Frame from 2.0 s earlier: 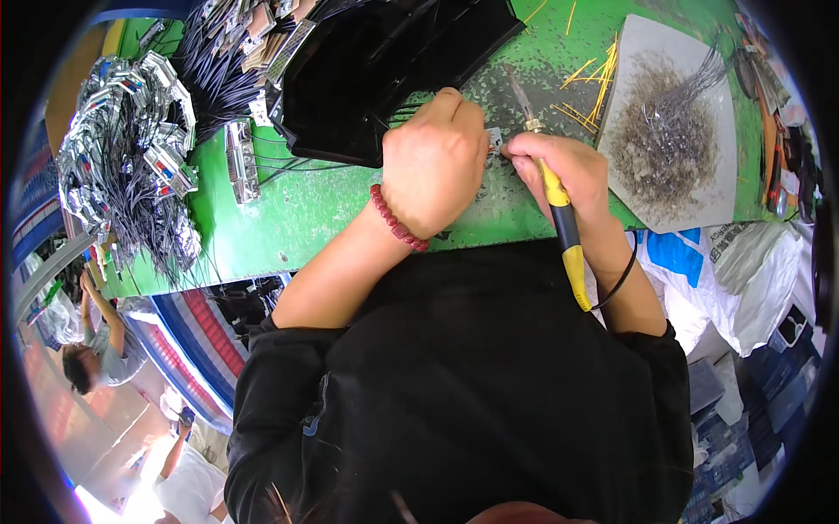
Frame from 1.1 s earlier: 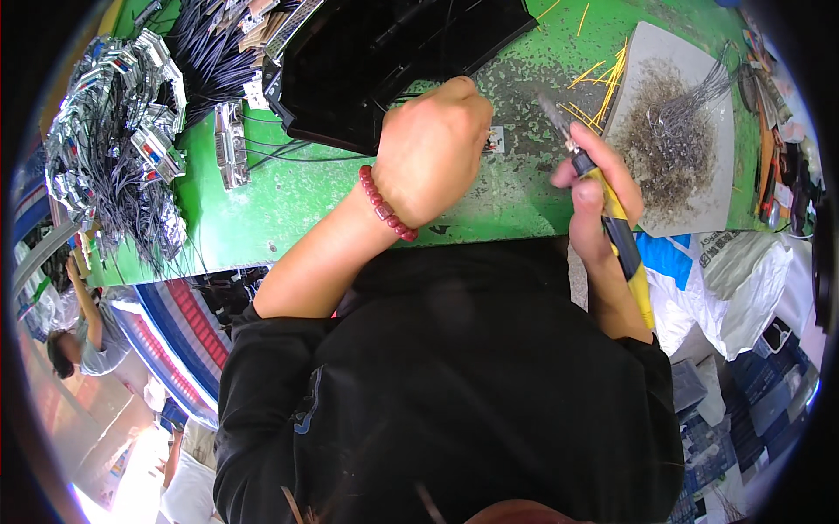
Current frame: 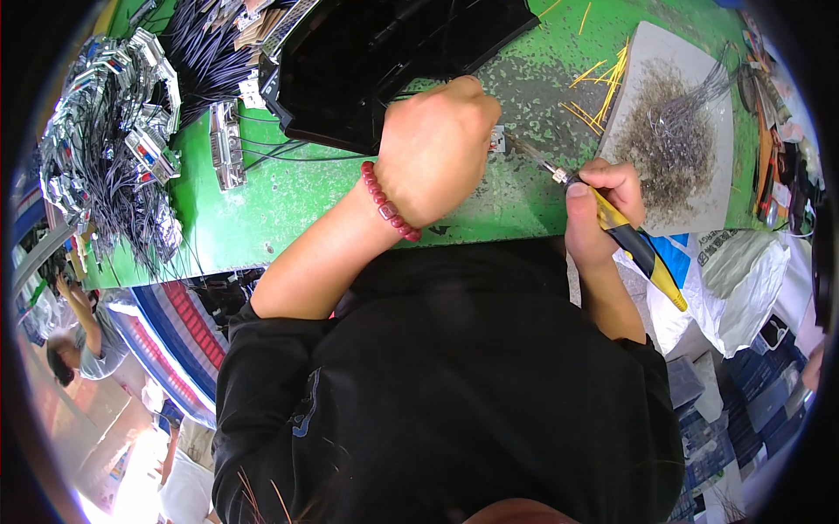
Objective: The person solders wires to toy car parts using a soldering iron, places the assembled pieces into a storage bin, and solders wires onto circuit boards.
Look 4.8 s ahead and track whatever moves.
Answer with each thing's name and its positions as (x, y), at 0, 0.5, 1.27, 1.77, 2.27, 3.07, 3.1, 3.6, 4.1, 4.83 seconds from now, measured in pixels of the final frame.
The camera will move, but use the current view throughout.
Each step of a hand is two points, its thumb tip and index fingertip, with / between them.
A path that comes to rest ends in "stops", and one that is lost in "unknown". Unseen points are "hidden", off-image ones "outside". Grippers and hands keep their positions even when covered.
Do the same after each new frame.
yellow and black soldering iron: (607, 215) (604, 216) (613, 224) (613, 219) (613, 214) (594, 204) (594, 199) (534, 172) (548, 166) (550, 159)
small circuit board with wires: (497, 139) (496, 138) (498, 136) (499, 135) (499, 135) (499, 135) (499, 135) (495, 134) (497, 135) (528, 134)
left hand: (481, 124)/(477, 127) (481, 123)/(475, 127) (536, 191)/(533, 228) (532, 189)/outside unknown
right hand: (566, 185)/(585, 180) (562, 185)/(581, 183) (572, 188)/(591, 178) (540, 165)/(555, 153) (569, 183)/(584, 172) (554, 176)/(577, 156) (556, 172)/(577, 149) (517, 151)/(507, 134) (521, 146)/(516, 127) (508, 150)/(532, 107)

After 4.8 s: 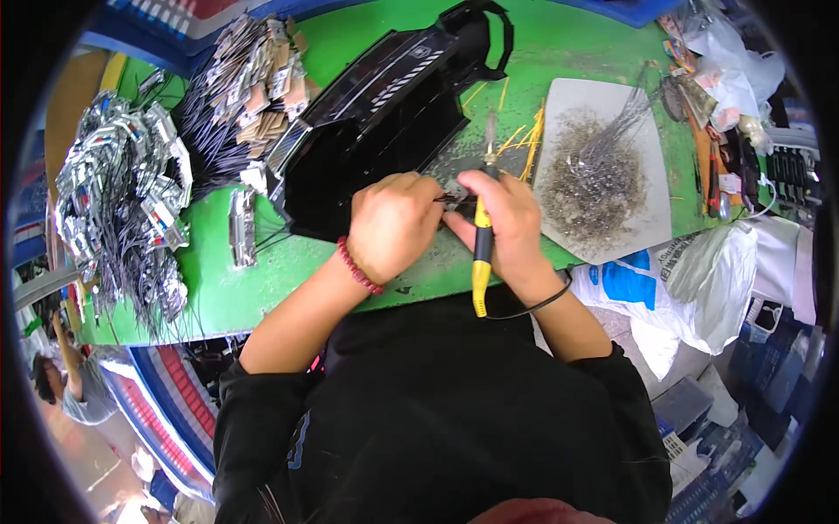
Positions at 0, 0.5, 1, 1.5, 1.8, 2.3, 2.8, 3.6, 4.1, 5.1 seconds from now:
yellow and black soldering iron: (484, 217) (480, 214) (485, 203) (489, 205) (527, 223) (526, 222) (532, 220) (531, 217) (483, 223) (626, 250)
left hand: (434, 202)/(432, 197) (435, 197)/(429, 195) (429, 195)/(427, 196) (445, 211)/(441, 210) (444, 210)/(438, 210) (461, 214)/(455, 212) (459, 221)/(455, 223) (450, 217)/(446, 213) (442, 217)/(440, 212) (435, 219)/(436, 217)
right hand: (452, 217)/(462, 179) (458, 210)/(457, 177) (464, 210)/(459, 174) (474, 207)/(463, 174) (485, 221)/(490, 188) (474, 219)/(491, 179) (475, 224)/(503, 180) (485, 206)/(503, 175) (463, 223)/(457, 185) (628, 237)/(614, 202)

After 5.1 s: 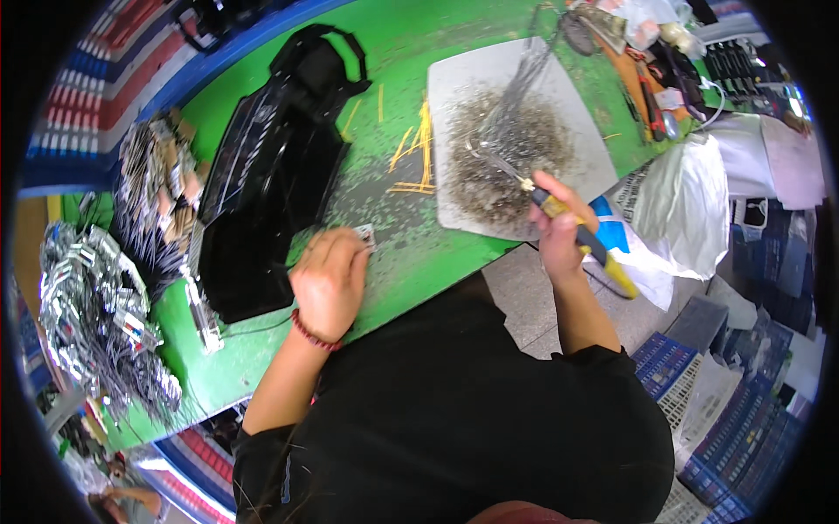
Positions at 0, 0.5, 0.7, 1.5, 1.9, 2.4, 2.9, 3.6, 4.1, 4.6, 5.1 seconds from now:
yellow and black soldering iron: (564, 217) (621, 156) (614, 155) (511, 244) (486, 262) (486, 262) (486, 261) (489, 261) (494, 257) (621, 175) (618, 160)
right hand: (560, 205)/(538, 170) (596, 132)/(596, 135) (594, 134)/(594, 137) (486, 237)/(488, 225) (453, 260)/(464, 244) (453, 258)/(461, 245) (453, 259)/(461, 243) (457, 257)/(465, 243) (461, 252)/(465, 242) (600, 151)/(602, 154) (595, 135)/(595, 137)

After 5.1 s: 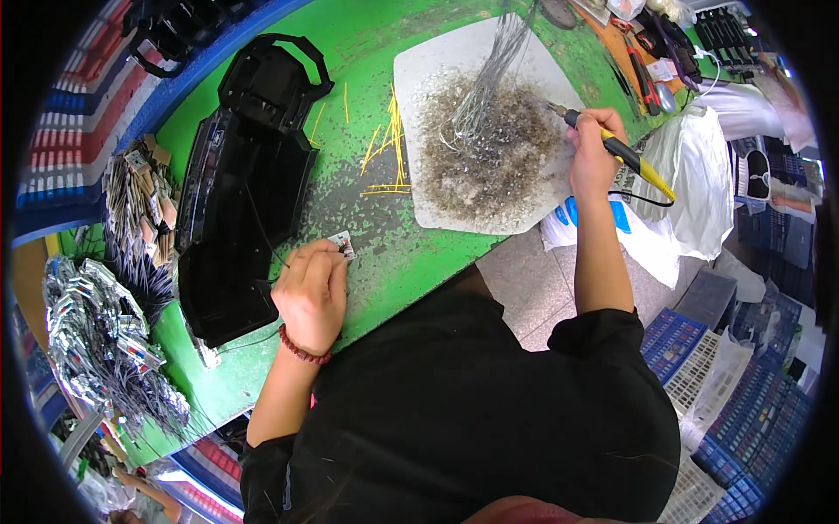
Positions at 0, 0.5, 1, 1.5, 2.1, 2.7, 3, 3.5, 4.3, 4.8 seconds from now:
yellow and black soldering iron: (607, 139) (567, 197) (478, 259) (471, 261) (473, 261) (457, 258) (418, 254) (373, 287) (525, 136) (472, 109)
black toy car body shell: (246, 196) (246, 196) (246, 196) (246, 196) (246, 196) (246, 196) (246, 196) (246, 196) (335, 163) (330, 129)
small circuit board with wires: (341, 245) (341, 245) (341, 245) (341, 245) (341, 245) (341, 245) (345, 250) (318, 291) hidden hidden
chrome toy car light bar: (203, 347) (203, 347) (203, 347) (203, 347) (203, 347) (203, 347) (203, 347) (184, 359) (186, 141) (179, 163)
left hand: (333, 259)/(335, 260) (342, 258)/(339, 259) (347, 258)/(341, 259) (345, 254)/(343, 256) (346, 254)/(345, 255) (346, 255)/(342, 256) (342, 257)/(336, 257) (320, 307)/(295, 280) (289, 127)/(292, 118) (300, 150)/(289, 126)
right hand: (580, 114)/(580, 115) (551, 177)/(550, 174) (448, 256)/(455, 242) (437, 260)/(446, 245) (435, 261)/(443, 247) (419, 259)/(423, 222) (380, 255)/(362, 246) (330, 278)/(312, 286) (471, 117)/(494, 77) (397, 98)/(389, 71)

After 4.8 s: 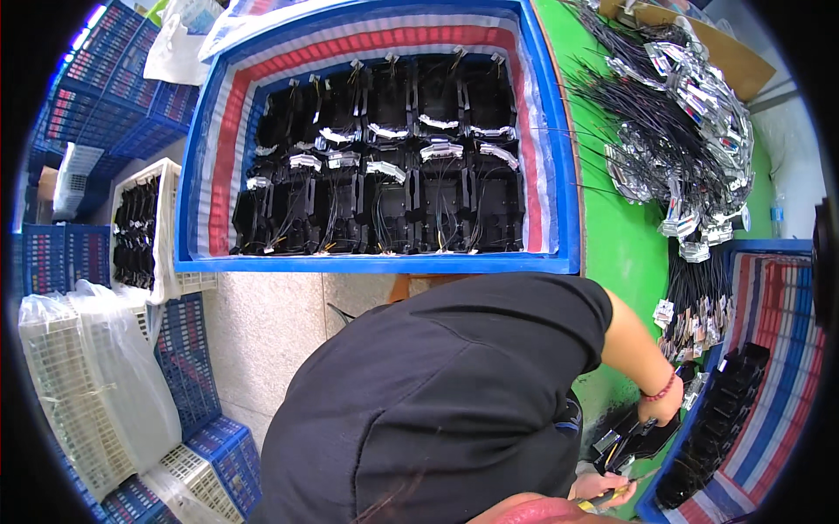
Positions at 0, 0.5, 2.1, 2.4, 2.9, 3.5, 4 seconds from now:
yellow and black soldering iron: (608, 495) outside (651, 485) (614, 482) (602, 448) (648, 387) (650, 407)
black toy car body shell: (637, 432) (640, 442) (292, 114) (367, 90) hidden hidden hidden
small circuit board with black wires: hidden hidden hidden hidden hidden (649, 352) (647, 370)
small circuit board with black wires: hidden hidden hidden hidden hidden (649, 350) (647, 368)
left hand: (644, 420)/(652, 415) (669, 454)/(683, 443) (318, 98)/(309, 92) (329, 67)/(321, 63) (654, 286)/(665, 292) (638, 338)/(659, 346) (643, 356)/(640, 355)
right hand: (630, 472)/(639, 473) (675, 491)/(688, 488) (670, 456)/(675, 450) (630, 463)/(639, 463) (611, 424)/(617, 422) (649, 361)/(666, 365) (651, 375)/(666, 386)

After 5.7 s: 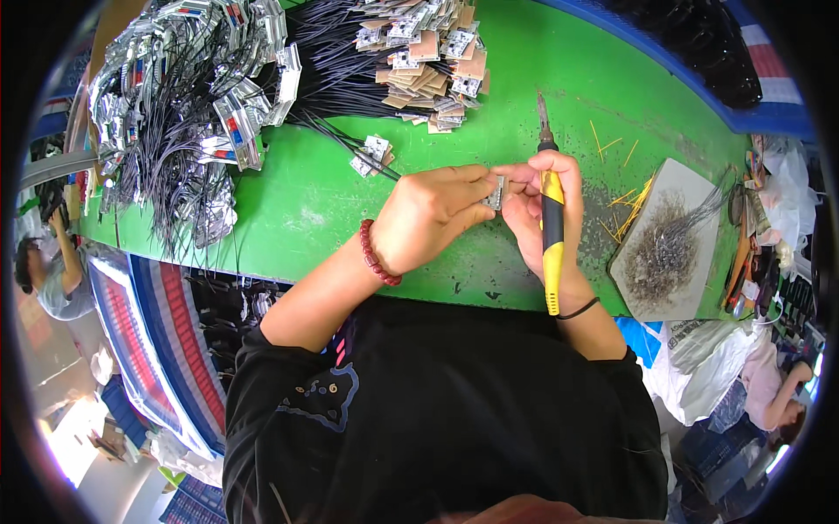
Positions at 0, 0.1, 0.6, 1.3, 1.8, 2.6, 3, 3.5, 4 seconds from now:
yellow and black soldering iron: (552, 199) (538, 213) (568, 160) (674, 274) (679, 283) (578, 262) (652, 288) (665, 304) (669, 310)
small circuit board with black wires: (497, 193) (480, 205) (518, 169) (644, 246) (647, 256) (560, 239) (566, 243) stops
small circuit board with black wires: (493, 193) (477, 186) (526, 260) (536, 285) outside outside stops
bunch of short yellow wires: (634, 208) (634, 208) (634, 208) (634, 208) (634, 208) (634, 208) (634, 208) (606, 157) (602, 179)
left hand: (487, 212)/(493, 183) (475, 186)/(477, 179) (474, 253)/(521, 237) (462, 275)/(478, 258) outside (421, 215)/(431, 211) (554, 221)/(568, 215) (572, 197)/(582, 172) (572, 192)/(577, 181)
right hand: (503, 197)/(529, 163) (489, 213)/(508, 177) (539, 131)/(553, 109) (642, 244)/(668, 233) (653, 254)/(670, 242) (557, 241)/(572, 229) (642, 255)/(652, 252) (658, 282)/(667, 276) (663, 293)/(670, 280)

